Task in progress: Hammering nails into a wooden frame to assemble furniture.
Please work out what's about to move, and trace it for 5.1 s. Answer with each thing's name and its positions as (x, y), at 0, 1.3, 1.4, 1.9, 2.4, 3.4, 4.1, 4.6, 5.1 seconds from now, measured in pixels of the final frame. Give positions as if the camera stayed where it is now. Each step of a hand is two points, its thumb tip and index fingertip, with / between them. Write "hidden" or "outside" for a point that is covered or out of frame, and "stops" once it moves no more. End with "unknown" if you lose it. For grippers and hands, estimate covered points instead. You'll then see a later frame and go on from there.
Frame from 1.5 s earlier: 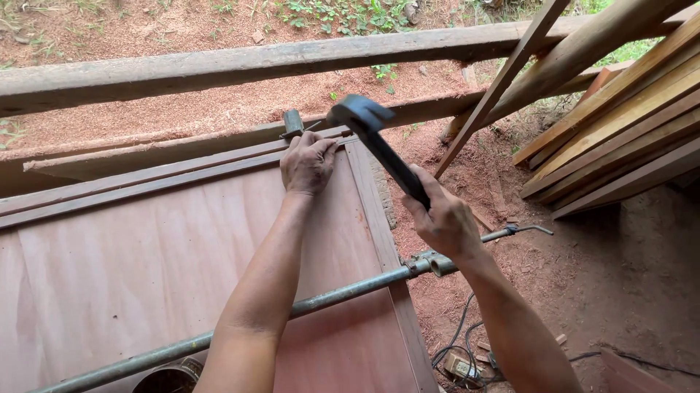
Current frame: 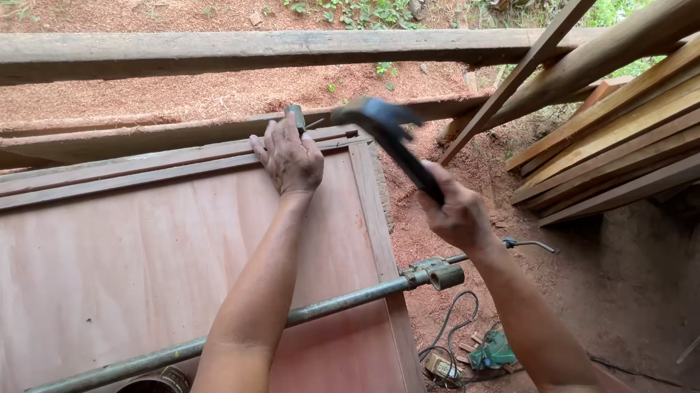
black claw hammer: (398, 147) (386, 143) (400, 126) (398, 142) (404, 154) outside outside outside outside
round tin can of nails: (153, 384) (153, 384) (153, 384) (153, 384) outside outside outside outside outside
left hand: (303, 137)/(284, 107) (304, 129)/(293, 111) (306, 130)/(295, 111) (304, 128)/(297, 110) (304, 128)/(297, 107) outside outside outside outside
right hand: (420, 190)/(424, 162) (414, 182)/(416, 153) (422, 171)/(424, 145) (416, 182)/(422, 153) (426, 200)/(439, 170) outside outside outside outside

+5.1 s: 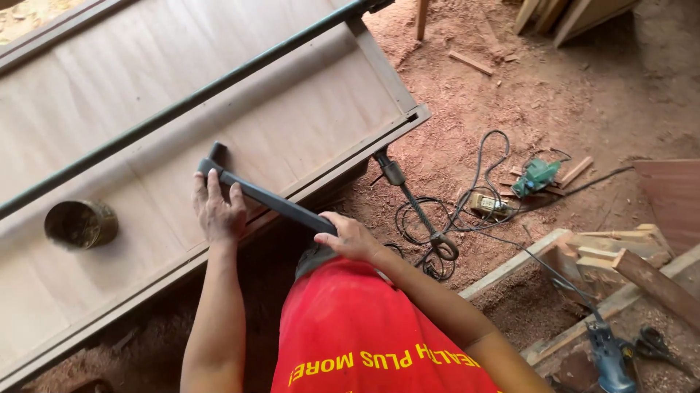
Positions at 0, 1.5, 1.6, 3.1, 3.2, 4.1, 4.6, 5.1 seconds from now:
black claw hammer: (262, 196) (269, 206) (266, 205) (300, 231) (352, 262) (447, 307) (484, 279) (478, 288)
metal pipe clamp with ring handle: (393, 172) (393, 172) (393, 172) (393, 172) (393, 172) (393, 172) (393, 172) (399, 185)
right hand: (317, 237)/(318, 218) (298, 231)/(312, 213) (296, 230)/(308, 213) (299, 278)/(311, 270) (330, 293)/(345, 284) (460, 294)/(446, 289) (500, 270)/(478, 269) (495, 281)/(481, 271)

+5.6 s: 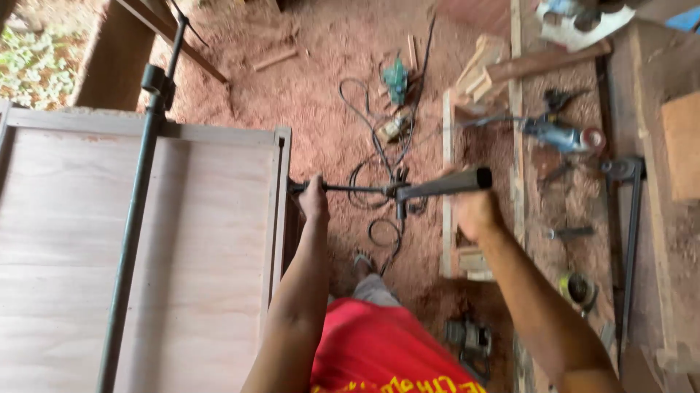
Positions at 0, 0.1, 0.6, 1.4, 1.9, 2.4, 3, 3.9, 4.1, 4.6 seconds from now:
black claw hammer: (437, 187) (433, 190) (403, 254) (390, 211) (394, 109) (381, 233) (350, 228) (249, 219) (218, 229) (251, 183)
metal pipe clamp with ring handle: (311, 188) (312, 190) (315, 188) (311, 179) (298, 182) (300, 202) (305, 201) (289, 212) (354, 224) (307, 216)
left hand: (318, 174)/(322, 183) (319, 177)/(320, 186) (324, 176)/(323, 185) (317, 169)/(318, 176) (303, 177)/(301, 183) (306, 189)/(303, 194) (318, 187)/(314, 193) (315, 192)/(304, 193) (312, 196)/(296, 194) (325, 203)/(313, 200)
right hand: (470, 163)/(453, 179) (497, 158)/(467, 174) (437, 315)/(419, 308) (391, 244)/(364, 251) (395, 90)/(395, 102) (371, 258)/(381, 252) (347, 234)/(350, 228) (296, 255)/(286, 260) (286, 241)/(287, 244) (333, 179)/(319, 166)

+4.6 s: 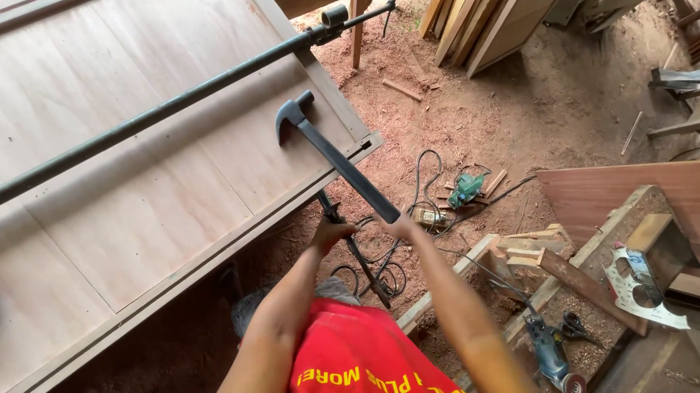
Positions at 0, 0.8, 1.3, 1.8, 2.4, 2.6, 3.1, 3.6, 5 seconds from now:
metal pipe clamp with ring handle: (337, 222) (344, 241) (384, 225) (430, 263) (467, 237) (466, 220) (404, 183) (343, 161) (466, 339)
left hand: (358, 227)/(350, 216) (368, 267)/(367, 246) (392, 319)/(399, 294) (415, 328)/(415, 307) (478, 218)/(478, 242) (483, 199)/(481, 220) (417, 175)/(424, 194) (344, 159)/(361, 178) (456, 377)/(455, 379)
right hand: (379, 219)/(379, 200) (336, 244)/(338, 242) (371, 278)/(375, 277) (412, 309)/(415, 310) (444, 375)/(444, 346) (432, 378)/(426, 352) (399, 339)/(410, 327) (355, 318)/(368, 314) unknown

